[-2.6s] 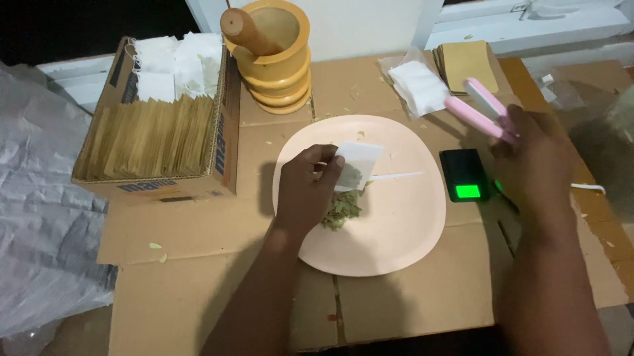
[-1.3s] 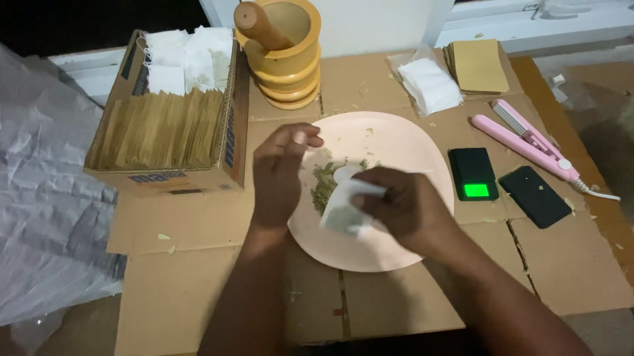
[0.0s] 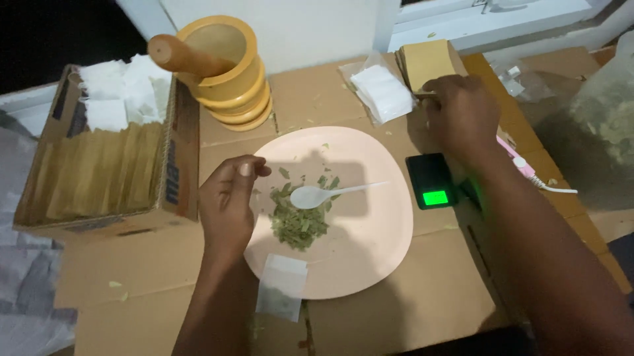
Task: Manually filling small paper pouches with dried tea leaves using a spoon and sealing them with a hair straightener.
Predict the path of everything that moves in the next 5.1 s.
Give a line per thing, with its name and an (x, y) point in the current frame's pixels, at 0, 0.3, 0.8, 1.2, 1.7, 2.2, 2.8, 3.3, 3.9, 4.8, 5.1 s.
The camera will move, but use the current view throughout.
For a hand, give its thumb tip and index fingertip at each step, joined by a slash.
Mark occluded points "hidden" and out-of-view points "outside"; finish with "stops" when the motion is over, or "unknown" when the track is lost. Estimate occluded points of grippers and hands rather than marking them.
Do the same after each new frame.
brown paper pouch: (429, 64) (429, 64) (429, 64) (431, 65) (384, 97) (298, 183) (307, 185) (305, 184) (305, 185) (303, 180) (289, 162)
left hand: (243, 161)/(264, 160) (261, 168)/(275, 166) (275, 172)/(286, 171) (275, 173)/(286, 172) (281, 174)/(278, 154) (307, 182)/(293, 151) (310, 188)/(305, 165) (311, 191)/(305, 171) (309, 186)/(306, 170) (318, 186)/(304, 162) (317, 190)/(305, 163)
right hand: (431, 101)/(427, 86) (439, 99)/(446, 98) (433, 126)/(440, 103) (440, 98)/(443, 95) (414, 99)/(412, 94) (321, 175)/(322, 174) (326, 186)/(331, 160) (321, 190)/(325, 165) (323, 187)/(327, 173) (329, 182)/(331, 182) (330, 179)/(328, 180)

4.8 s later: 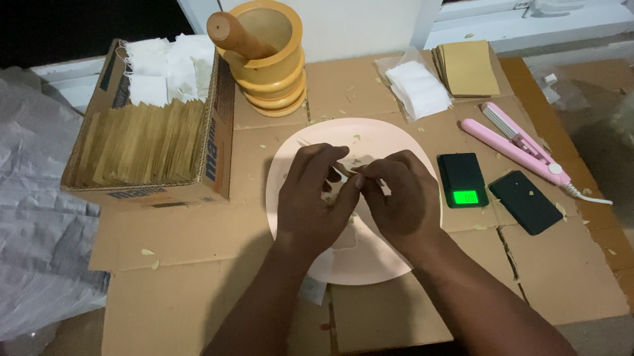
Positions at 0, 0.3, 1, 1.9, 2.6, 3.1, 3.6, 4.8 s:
brown paper pouch: (342, 167) (330, 149) (331, 144) (325, 143) (326, 143) (316, 143) (323, 142) (320, 151)
left hand: (356, 174)/(344, 149) (354, 178)/(346, 150) (349, 180)/(344, 143) (351, 178)/(346, 140) (350, 179)/(347, 142) (349, 180)/(348, 146) (346, 179)/(351, 150) (331, 180)/(335, 148)
right hand: (364, 172)/(368, 172) (364, 170)/(365, 169) (351, 180)/(358, 164) (358, 189)/(356, 167) (360, 185)/(359, 167) (360, 176)/(355, 168) (363, 174)/(359, 175) (351, 177)/(348, 170)

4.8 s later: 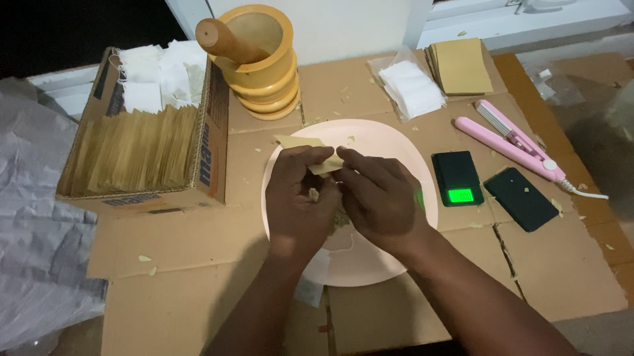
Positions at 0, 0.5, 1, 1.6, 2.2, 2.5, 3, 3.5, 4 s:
brown paper pouch: (312, 153) (334, 157) (339, 164) (344, 164) (352, 167) (353, 169) (345, 161) (312, 184) (290, 175)
left hand: (324, 181)/(326, 149) (328, 161)/(304, 136) (325, 161)/(323, 164) (322, 162)/(321, 161) (307, 162)/(316, 156) (309, 162)/(319, 155) (308, 158)/(309, 140) (296, 163)/(261, 132) (259, 155)/(238, 136)
right hand: (344, 178)/(340, 172) (366, 158)/(371, 155) (356, 166)/(361, 166) (353, 174)/(365, 175) (353, 184)/(354, 164) (353, 185)/(348, 168) (358, 176)/(356, 148) (352, 192)/(335, 140) (334, 194)/(330, 192)

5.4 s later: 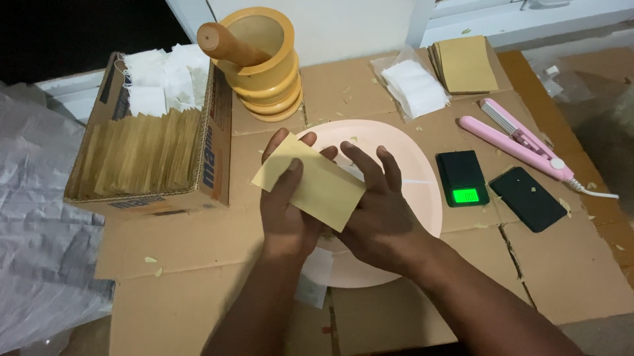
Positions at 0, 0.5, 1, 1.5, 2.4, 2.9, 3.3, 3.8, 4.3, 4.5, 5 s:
filled white tea bag: (314, 279) (314, 279) (314, 279) (314, 279) (314, 279) (314, 279) (314, 279) (308, 283) (336, 253) (354, 221) (343, 207)
brown paper pouch: (310, 182) (301, 180) (312, 168) (316, 202) (277, 200) (283, 201) (285, 203) (285, 204) (288, 203) (290, 203) (301, 205)
left hand: (295, 164)/(281, 131) (271, 153)/(266, 132) (296, 194)/(279, 115) (313, 227)/(328, 169) (288, 213)/(282, 167) (294, 220)/(284, 170) (297, 223)/(291, 168) (291, 226)/(291, 170) (296, 223)/(292, 171) (297, 226)/(294, 170) (304, 229)/(305, 170)
right hand: (324, 217)/(314, 196) (335, 203)/(335, 213) (346, 189)/(350, 205) (355, 193)/(342, 219) (305, 251)/(295, 229) (304, 274)/(298, 236) (305, 273)/(302, 242) (306, 273)/(305, 255) (332, 247)/(332, 210) (357, 207)/(368, 177) (339, 191)/(354, 162)

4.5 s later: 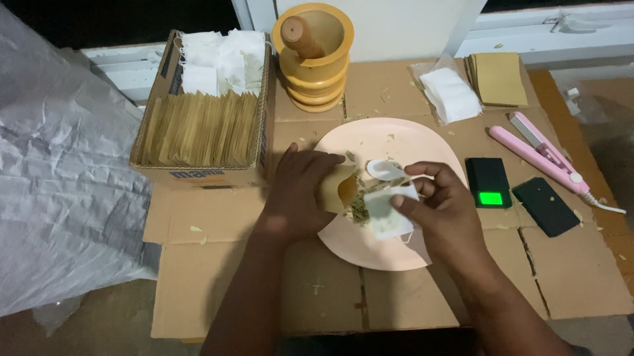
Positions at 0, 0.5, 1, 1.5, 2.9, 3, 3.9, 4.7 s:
filled white tea bag: (390, 211) (382, 197) (384, 190) (380, 191) (379, 188) stops
brown paper pouch: (334, 189) (343, 192) (346, 192) (347, 193) (350, 190) (349, 190) (351, 190) (356, 195)
left hand: (338, 211)/(342, 159) (343, 214)/(351, 160) (351, 212)/(356, 158) (349, 216)/(352, 157) (348, 213)/(350, 158) (346, 215)/(350, 158) (352, 214)/(351, 158) (361, 215)/(358, 164)
right hand: (398, 199)/(410, 172) (384, 182)/(399, 158) (391, 178)/(409, 159) (383, 181)/(403, 160) (378, 194)/(384, 187) (380, 191)/(389, 182) (381, 194)/(384, 193) (372, 196)/(376, 190)

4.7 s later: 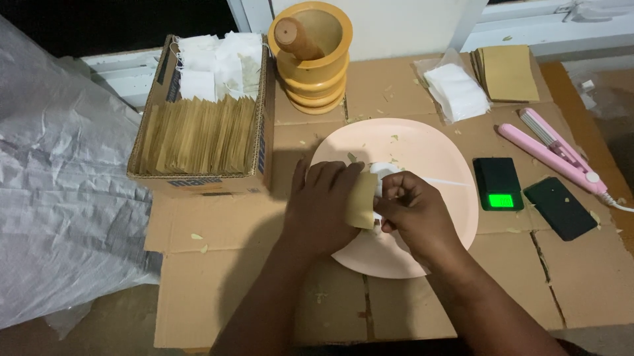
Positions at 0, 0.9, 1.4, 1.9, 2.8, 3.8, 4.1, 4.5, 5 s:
brown paper pouch: (359, 200) (366, 206) (369, 209) (364, 195) (360, 196) (361, 204) (364, 204) (348, 198) (333, 200)
left hand: (364, 221)/(360, 168) (367, 222)/(371, 175) (366, 224)/(377, 178) (361, 227)/(353, 150) (346, 191)/(330, 150) (344, 189)/(335, 157) (341, 183)/(340, 157) (315, 172)/(324, 143) (285, 166)/(311, 141)
right hand: (375, 201)/(379, 194) (367, 214)/(371, 202) (357, 213)/(367, 203) (374, 206)/(381, 195) (374, 212)/(373, 186) (390, 223)/(413, 230) (403, 219)/(385, 160) (376, 226)/(381, 158) (350, 226)/(348, 194)

